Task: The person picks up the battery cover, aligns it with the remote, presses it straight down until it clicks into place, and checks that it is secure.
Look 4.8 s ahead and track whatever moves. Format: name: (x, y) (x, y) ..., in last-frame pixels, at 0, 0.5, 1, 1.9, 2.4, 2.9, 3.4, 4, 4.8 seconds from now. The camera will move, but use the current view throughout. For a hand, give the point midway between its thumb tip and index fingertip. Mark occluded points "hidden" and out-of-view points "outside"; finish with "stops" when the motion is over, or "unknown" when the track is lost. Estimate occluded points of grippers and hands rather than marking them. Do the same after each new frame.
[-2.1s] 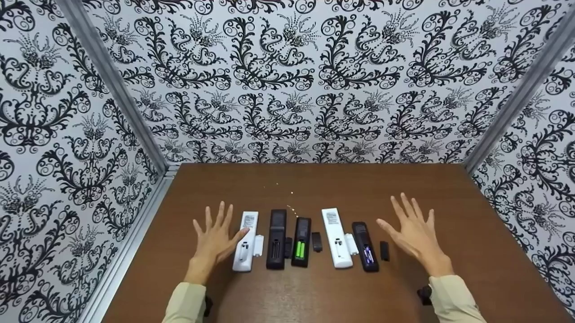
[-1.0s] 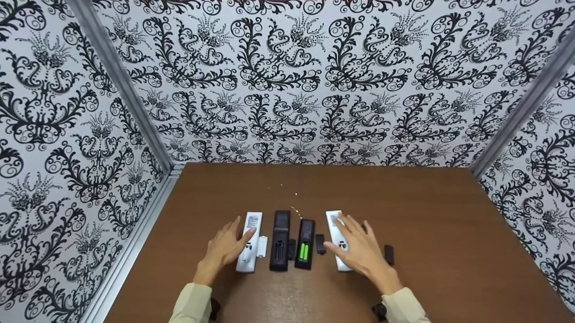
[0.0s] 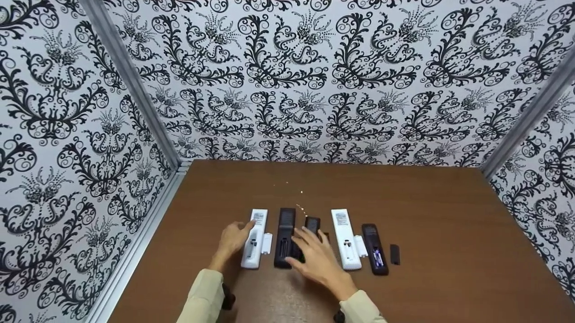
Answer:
white battery cover: (267, 243) (267, 243) (267, 243) (267, 243) (262, 244) (257, 246) stops
left hand: (250, 225) (252, 225) (262, 232) (260, 233) (256, 229) stops
right hand: (291, 250) (279, 248) (272, 251) (270, 252) (263, 253) (255, 243) (257, 241) (256, 241) (261, 237)

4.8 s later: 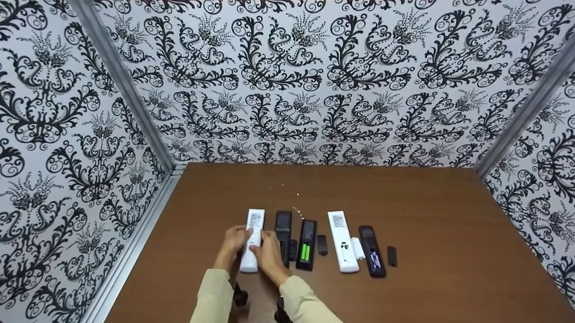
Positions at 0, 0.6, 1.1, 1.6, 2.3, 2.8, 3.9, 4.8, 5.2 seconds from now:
black battery cover: (293, 249) (293, 249) (293, 249) (293, 249) (293, 248) (293, 248) (286, 248) (282, 248) (281, 250)
left hand: (251, 232) (253, 233) (253, 236) (262, 228) (283, 231) (285, 236) (280, 232) stops
right hand: (257, 240) (258, 246) (257, 248) (272, 249) (293, 253) (295, 259) (287, 260) (283, 242) (283, 240)

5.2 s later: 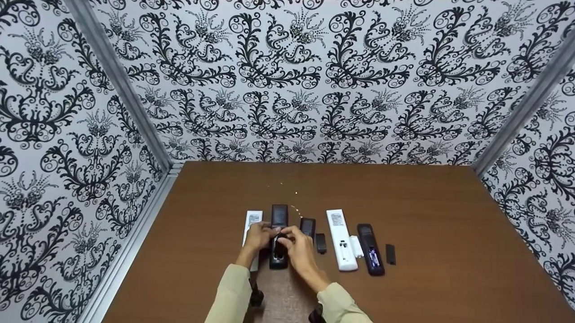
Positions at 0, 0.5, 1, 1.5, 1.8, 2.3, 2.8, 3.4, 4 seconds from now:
left hand: (279, 230) (277, 230) (279, 228) (276, 229) (276, 229) (277, 230) (279, 233) (275, 234) (292, 227)
right hand: (281, 238) (278, 241) (280, 239) (283, 237) (284, 237) (282, 240) (284, 242) (281, 244) (310, 249)

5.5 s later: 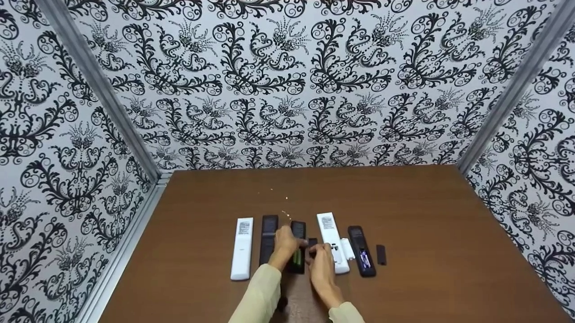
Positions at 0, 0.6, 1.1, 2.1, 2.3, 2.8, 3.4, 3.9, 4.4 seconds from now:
small black battery cover: (313, 246) (312, 248) (308, 250) (301, 250) (296, 252) (294, 254) (294, 254) (294, 254) hidden
left hand: (303, 238) (294, 235) stops
right hand: (311, 258) (309, 262) (308, 262) (303, 245) (298, 245) (295, 247) (296, 245) (300, 244) (301, 245)

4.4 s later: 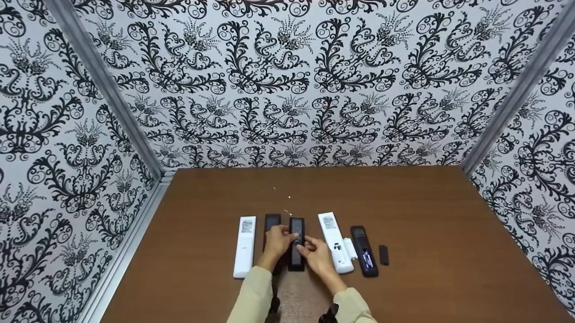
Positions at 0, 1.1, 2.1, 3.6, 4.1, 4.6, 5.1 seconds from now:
white battery cover: (350, 249) (350, 249) (350, 249) (350, 247) (347, 246) (345, 250) (338, 254)
left hand: (296, 234) (297, 243) (328, 238) stops
right hand: (303, 244) (302, 248) (342, 259) (352, 261) (347, 260) (344, 244) (340, 247)

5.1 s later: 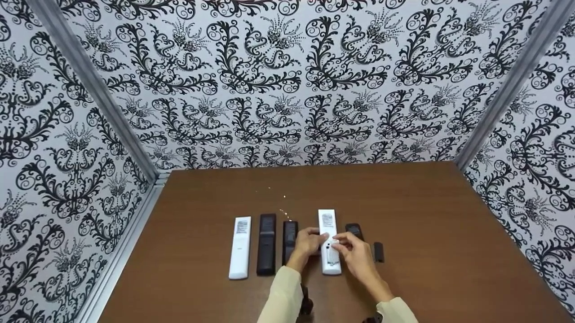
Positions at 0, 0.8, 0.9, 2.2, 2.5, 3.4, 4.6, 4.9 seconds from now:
left hand: (327, 236) (327, 236) (327, 236) (329, 237) (329, 239) (346, 230) (360, 245) (360, 239)
right hand: (335, 245) (331, 246) (331, 246) (337, 243) (335, 244) (367, 247) (383, 263) (382, 265)

